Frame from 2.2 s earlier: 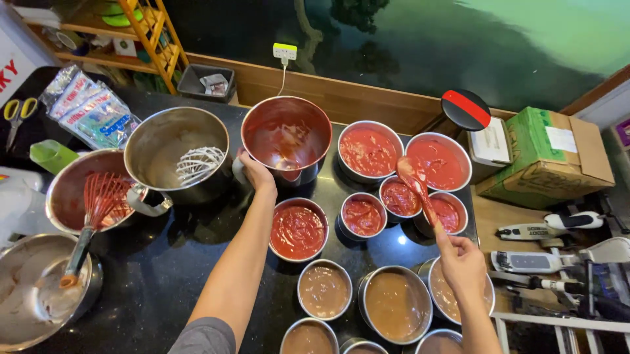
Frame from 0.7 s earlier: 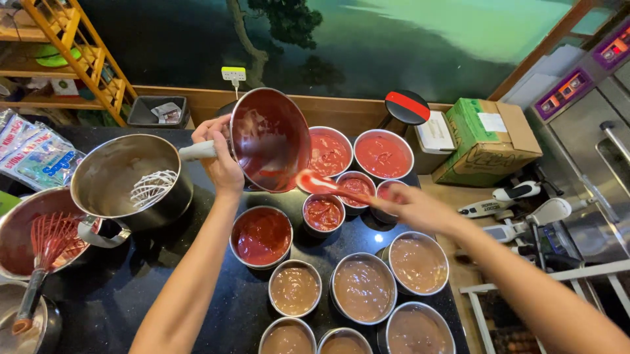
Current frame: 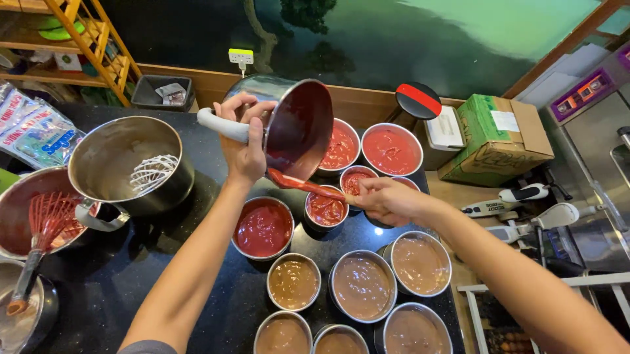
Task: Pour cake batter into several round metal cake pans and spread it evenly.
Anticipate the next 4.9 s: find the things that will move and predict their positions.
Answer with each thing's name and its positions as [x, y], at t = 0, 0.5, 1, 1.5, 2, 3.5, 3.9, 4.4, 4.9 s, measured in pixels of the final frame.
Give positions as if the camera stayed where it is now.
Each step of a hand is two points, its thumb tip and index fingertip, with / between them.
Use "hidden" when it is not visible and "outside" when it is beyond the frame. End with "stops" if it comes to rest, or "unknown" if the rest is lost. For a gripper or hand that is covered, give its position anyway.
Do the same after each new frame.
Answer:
steel mixing bowl with handle and red batter: [283, 128] [280, 106] [295, 106] [309, 106] [306, 115] [324, 120] [331, 108] [327, 95] [330, 97]
spatula with wooden handle: [313, 189] [353, 159] [373, 123] [336, 71] [311, 80] [308, 131] [329, 128] [308, 148] [359, 150]
left hand: [257, 119]/[271, 107] [254, 96]/[261, 84] [263, 91]/[272, 82] [245, 74]/[267, 64] [243, 76]/[267, 68] [278, 84]/[300, 81] [292, 100]/[313, 88] [287, 105]/[307, 84] [300, 109]/[317, 87]
right hand: [357, 198]/[371, 204] [376, 179]/[384, 179] [397, 155]/[409, 157] [366, 93]/[360, 84] [339, 88]/[337, 87] [336, 125]/[329, 121] [352, 138]/[361, 132] [341, 158]/[358, 167] [362, 148]/[378, 158]

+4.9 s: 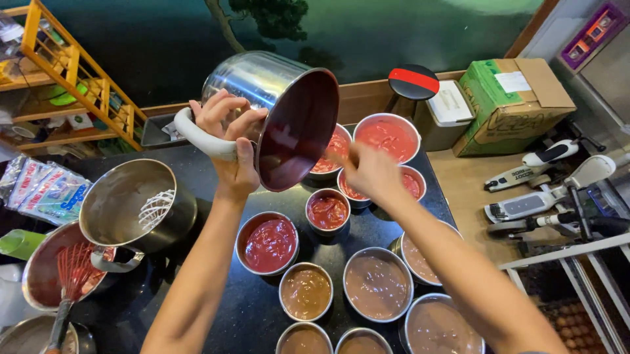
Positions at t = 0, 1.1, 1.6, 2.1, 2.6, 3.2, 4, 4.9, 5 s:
steel mixing bowl with handle and red batter: [276, 120] [248, 131] [280, 134] [266, 121] [242, 146] [237, 160] stops
spatula with wooden handle: [333, 158] [342, 151] [322, 105] [346, 128] [397, 149] [311, 141] [260, 162] stops
small round pan of red batter: [328, 210] [328, 210] [328, 210] [328, 210] [328, 210] [328, 210] [319, 208] [342, 221] [338, 222]
left hand: [245, 139]/[263, 112] [220, 124]/[227, 110] [255, 118]/[266, 108] [239, 109]/[246, 99] [190, 138]/[202, 128] [184, 180]/[193, 162] [241, 256]/[242, 264] [263, 279]/[258, 283] [273, 313]/[269, 311]
right hand: [334, 156]/[353, 163] [361, 170]/[374, 172] [342, 125]/[350, 123] [387, 158]/[393, 168] [412, 171]/[421, 170] [342, 157]/[353, 167] [333, 210]/[345, 217] [355, 215]/[368, 220] [356, 216]/[367, 219]

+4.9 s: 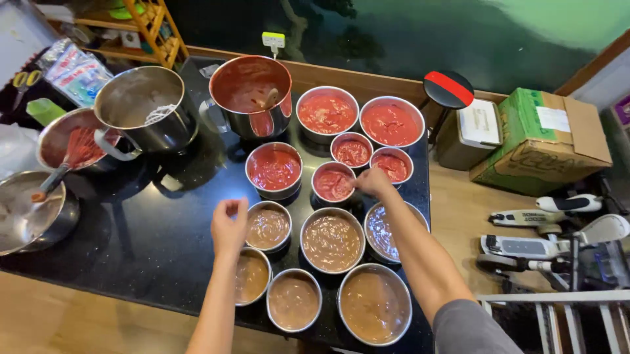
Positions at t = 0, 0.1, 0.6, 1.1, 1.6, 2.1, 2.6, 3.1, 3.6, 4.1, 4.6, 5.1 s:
small round pan of red batter: [334, 183] [329, 183] [347, 179] [347, 179] [347, 179] [347, 179] [347, 179] [347, 179] [347, 179] [347, 179] [355, 166] [354, 178]
small round pan of red batter: [351, 150] [351, 150] [351, 150] [351, 150] [351, 150] [363, 146] [373, 136] [376, 135] [374, 130] [382, 132] stops
small round pan of red batter: [392, 165] [392, 165] [392, 165] [404, 164] [408, 165] [413, 168] stops
large round pan of red batter: [392, 122] [392, 122] [392, 122] [392, 122] [392, 122] [401, 117] [410, 106] [412, 99] [409, 105] [415, 104] stops
left hand: [244, 200]/[239, 205] [243, 228]/[241, 227] [324, 274]/[324, 271] [441, 189]/[434, 190] [397, 157]/[388, 164] [385, 143]/[385, 153] [392, 130]/[393, 141] [392, 136]/[396, 145] [389, 135]/[395, 145] [390, 141]/[393, 153] [394, 141]/[393, 151] [333, 160]/[333, 171]
right hand: [347, 181]/[357, 189] [347, 181]/[357, 187] [398, 149]/[404, 153] [426, 154]/[432, 160] [433, 148]/[443, 149] [431, 98]/[438, 104] [430, 84]/[440, 82] [428, 81]/[435, 77] [425, 88]/[430, 84] [355, 83]/[361, 87] stops

